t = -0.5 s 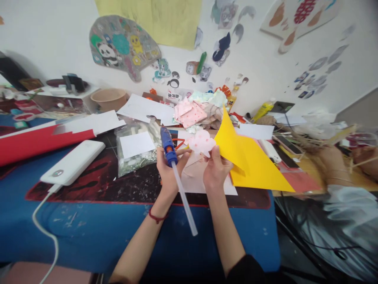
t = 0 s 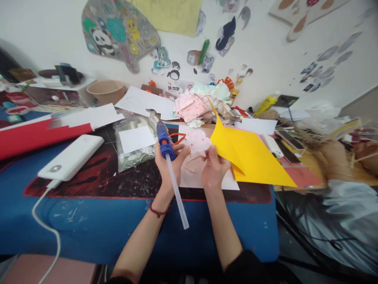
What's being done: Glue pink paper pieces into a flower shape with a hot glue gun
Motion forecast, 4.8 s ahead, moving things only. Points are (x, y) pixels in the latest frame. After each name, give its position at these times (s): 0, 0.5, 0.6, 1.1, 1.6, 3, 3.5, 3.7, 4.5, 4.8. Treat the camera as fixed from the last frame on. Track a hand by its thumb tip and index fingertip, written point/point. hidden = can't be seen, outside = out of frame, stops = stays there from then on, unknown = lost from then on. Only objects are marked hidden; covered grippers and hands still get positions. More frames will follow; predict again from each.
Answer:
blue hot glue gun: (164, 140) (163, 141) (163, 140) (163, 135) (157, 132) (167, 130) (166, 129) (166, 129) (170, 129) (170, 130)
pink dotted paper flower cutout: (198, 143) (197, 143) (197, 143) (199, 137) (185, 139) stops
yellow paper sheet: (243, 152) (249, 152) (250, 153) (255, 157) stops
left hand: (189, 146)/(173, 145) (187, 145)/(172, 146) (187, 145)/(172, 146) (189, 142)/(172, 143) (168, 134)/(167, 137) (178, 141)/(171, 136) stops
right hand: (213, 144)/(213, 148) (226, 153)/(224, 160) (228, 159)/(221, 168) (197, 138)/(196, 141) (184, 139)/(185, 143) (184, 142)/(182, 143) (185, 139)/(184, 136) (186, 136)/(185, 126) stops

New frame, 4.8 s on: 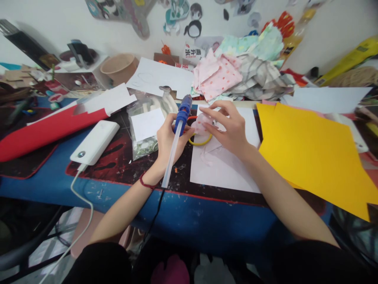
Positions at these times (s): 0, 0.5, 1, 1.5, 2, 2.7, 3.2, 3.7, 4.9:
blue hot glue gun: (183, 114) (185, 115) (187, 115) (190, 117) (188, 116) (186, 115) (185, 114) (186, 115) (198, 134)
pink dotted paper flower cutout: (201, 125) (201, 127) (202, 127) (203, 130) (203, 130) (202, 126) (201, 126) (204, 125) (218, 112)
left hand: (192, 130)/(185, 122) (193, 130)/(187, 123) (193, 132)/(186, 124) (195, 133)/(188, 125) (196, 132)/(188, 126) (195, 131)/(186, 124) (194, 131)/(185, 125) (196, 131)/(185, 125) (198, 144)/(192, 150)
right hand: (207, 122)/(200, 110) (206, 124)/(201, 119) (206, 123)/(204, 120) (205, 122)/(205, 124) (206, 122)/(205, 120) (204, 126)/(205, 127) (208, 122)/(207, 124) (202, 123)/(205, 113) (211, 121)/(220, 130)

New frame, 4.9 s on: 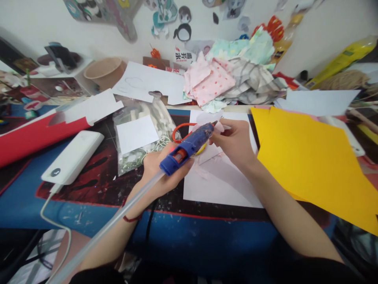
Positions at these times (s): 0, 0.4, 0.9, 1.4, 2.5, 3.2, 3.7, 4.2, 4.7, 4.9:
blue hot glue gun: (189, 147) (189, 146) (187, 145) (185, 144) (181, 142) (185, 145) (181, 142) (187, 145) stops
pink dotted paper flower cutout: (211, 121) (212, 122) (213, 121) (216, 120) (223, 115) (218, 120) (218, 119) (219, 119) (216, 122) (216, 122)
left hand: (190, 159)/(184, 165) (190, 158)/(182, 167) (189, 158)/(181, 165) (188, 156)/(178, 164) (184, 153)/(175, 163) (187, 156)/(177, 167) (185, 153)/(177, 164) (187, 156)/(177, 166) (186, 157)/(178, 170) (186, 157)/(181, 170)
right hand: (204, 131)/(214, 140) (204, 131)/(214, 139) (205, 129)/(219, 139) (206, 126)/(223, 137) (208, 120)/(233, 138) (205, 124)/(222, 138) (206, 124)/(225, 139) (208, 124)/(224, 138) (205, 127)/(217, 138) (206, 129)/(219, 139)

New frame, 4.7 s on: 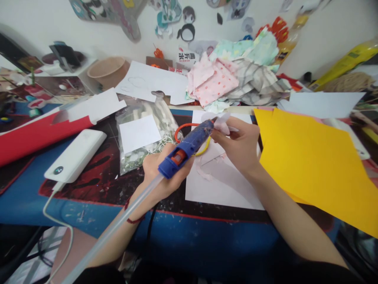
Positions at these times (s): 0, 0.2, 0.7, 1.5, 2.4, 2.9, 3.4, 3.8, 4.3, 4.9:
blue hot glue gun: (188, 147) (189, 148) (186, 146) (182, 142) (187, 147) (191, 150) (190, 149) (189, 148) (189, 149) (191, 151)
pink dotted paper flower cutout: (220, 123) (220, 123) (219, 123) (221, 119) (225, 118) (220, 125) (218, 127) (217, 128) (216, 130) (217, 127)
right hand: (208, 128)/(220, 139) (209, 130)/(222, 140) (208, 129)/(220, 141) (208, 126)/(220, 138) (214, 123)/(229, 138) (209, 130)/(221, 141) (206, 131)/(216, 141) (203, 132)/(222, 144) (203, 133)/(220, 146) (206, 131)/(223, 142)

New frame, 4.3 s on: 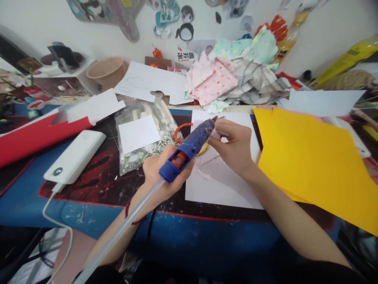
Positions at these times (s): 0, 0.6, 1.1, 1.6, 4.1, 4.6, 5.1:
blue hot glue gun: (188, 149) (191, 151) (193, 152) (192, 152) (183, 146) (182, 147) (165, 128)
pink dotted paper flower cutout: (215, 129) (216, 126) (212, 123) (212, 123) (228, 116) (225, 114) (213, 128)
left hand: (189, 159)/(181, 171) (191, 159)/(183, 170) (193, 160)/(187, 165) (192, 160)/(186, 166) (186, 156)/(177, 170) (183, 157)/(176, 166) (187, 144)/(174, 140)
right hand: (202, 133)/(219, 145) (205, 131)/(222, 141) (210, 129)/(225, 141) (210, 130)/(223, 140) (213, 121)/(220, 130) (214, 118)/(222, 131) (205, 129)/(206, 134)

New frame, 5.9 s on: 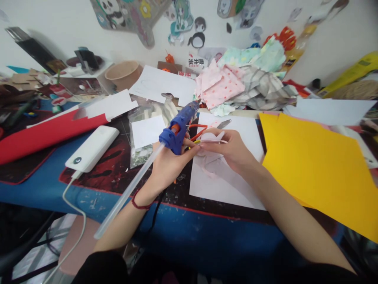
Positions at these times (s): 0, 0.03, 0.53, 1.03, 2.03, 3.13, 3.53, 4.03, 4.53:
pink dotted paper flower cutout: (211, 138) (212, 138) (210, 144) (211, 144) (211, 146) (210, 146) (208, 146) (209, 146) (207, 142)
right hand: (200, 147)/(203, 143) (200, 146)/(203, 143) (203, 142)/(206, 140) (204, 144)/(204, 139) (218, 128)/(217, 126) (216, 134)/(219, 137) (204, 147)/(205, 147) (204, 147)/(203, 145) (206, 138)/(208, 146)

